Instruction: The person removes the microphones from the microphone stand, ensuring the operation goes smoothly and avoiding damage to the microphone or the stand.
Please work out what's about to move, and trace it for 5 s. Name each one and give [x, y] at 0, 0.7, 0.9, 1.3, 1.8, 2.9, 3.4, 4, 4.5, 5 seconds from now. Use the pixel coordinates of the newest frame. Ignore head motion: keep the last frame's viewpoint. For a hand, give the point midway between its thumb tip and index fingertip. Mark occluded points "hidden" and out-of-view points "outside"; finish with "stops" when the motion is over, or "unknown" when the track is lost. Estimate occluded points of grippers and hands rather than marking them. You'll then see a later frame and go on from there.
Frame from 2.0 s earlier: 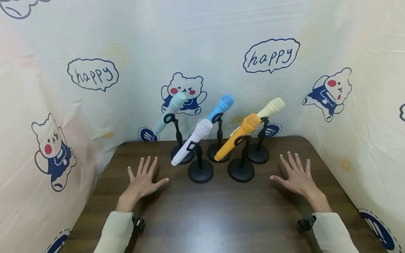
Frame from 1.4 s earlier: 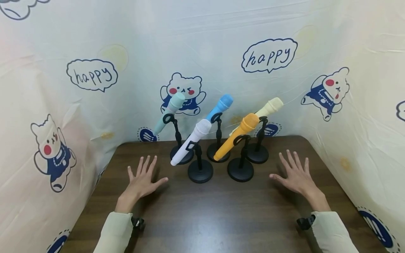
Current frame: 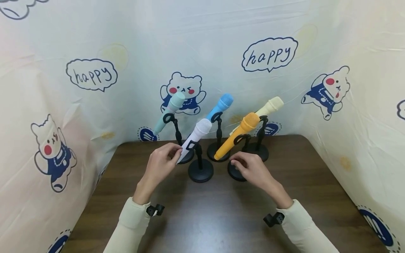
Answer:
white microphone: [192, 142] [192, 142] [192, 142] [192, 142] [192, 142] [194, 147] [203, 153] [217, 156] stops
black microphone stand: [200, 162] [200, 162] [200, 162] [200, 162] [200, 162] [201, 169] [208, 177] [221, 181] stops
left hand: [176, 150] [180, 143] [180, 140] [184, 139] [189, 140] [191, 147] [199, 155] [213, 159] [216, 158] [217, 159]
right hand: [225, 163] [201, 153] [199, 151] [193, 148] [189, 149] [192, 156] [199, 165] [213, 168] stops

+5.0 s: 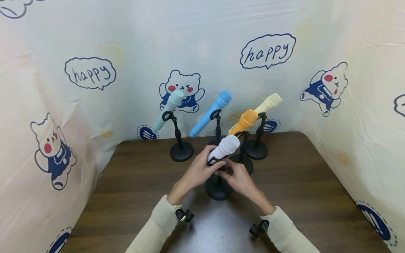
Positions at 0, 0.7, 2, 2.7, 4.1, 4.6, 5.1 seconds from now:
white microphone: [217, 153] [215, 154] [208, 161] stops
left hand: [216, 156] [213, 157] [208, 157] [205, 152] stops

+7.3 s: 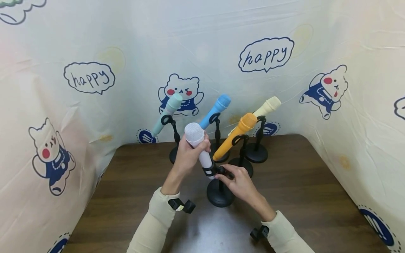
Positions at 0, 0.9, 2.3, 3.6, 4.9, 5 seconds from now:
white microphone: [202, 151] [164, 127] [168, 141] [160, 154] [140, 169] [139, 170]
black microphone stand: [221, 183] [221, 183] [222, 182] [249, 177] [283, 166] [284, 164]
left hand: [201, 137] [155, 108] [164, 119] [156, 133] [136, 151] [135, 152]
right hand: [210, 174] [210, 174] [215, 180] [242, 171] [278, 160] [280, 159]

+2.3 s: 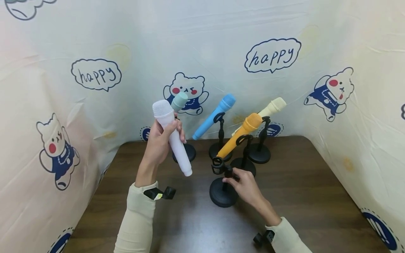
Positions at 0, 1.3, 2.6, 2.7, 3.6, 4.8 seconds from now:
white microphone: [174, 139] [165, 151] [144, 166] [143, 167] [136, 173] [123, 176]
black microphone stand: [226, 181] [252, 177] [286, 167] [288, 165] [302, 156] [309, 151]
left hand: [170, 117] [162, 131] [140, 149] [139, 150] [133, 158] [118, 166]
right hand: [218, 179] [246, 171] [282, 161] [284, 160] [300, 150] [307, 144]

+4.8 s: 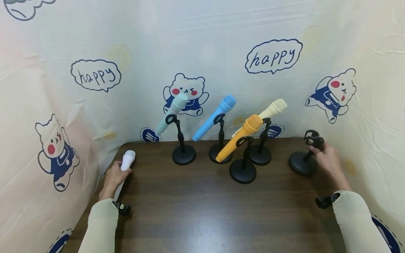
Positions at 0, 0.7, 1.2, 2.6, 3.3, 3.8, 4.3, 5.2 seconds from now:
left hand: [118, 167] [117, 168] [116, 168] [136, 152] [181, 146] [226, 142] [240, 138] [241, 139]
right hand: [308, 146] [310, 148] [310, 147] [302, 155] [268, 153] [246, 154] [238, 154] [238, 158]

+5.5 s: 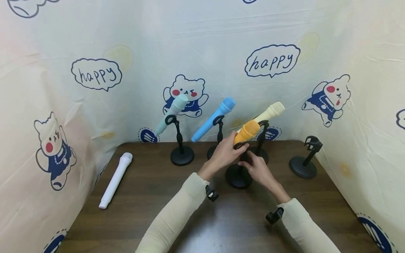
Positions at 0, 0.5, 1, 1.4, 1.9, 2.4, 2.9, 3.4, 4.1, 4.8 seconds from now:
orange microphone: [238, 142] [233, 145] [228, 147] [225, 150] [223, 153] [223, 152] [221, 153] [217, 158] [217, 159] [214, 158]
black microphone stand: [242, 166] [237, 170] [234, 174] [230, 177] [228, 179] [228, 179] [228, 179] [226, 180] [226, 178] [223, 177]
left hand: [239, 142] [233, 146] [229, 149] [226, 151] [223, 155] [223, 154] [223, 153] [221, 154] [220, 155] [213, 151]
right hand: [235, 161] [231, 166] [226, 170] [223, 172] [220, 174] [220, 174] [220, 175] [219, 175] [218, 172] [214, 174]

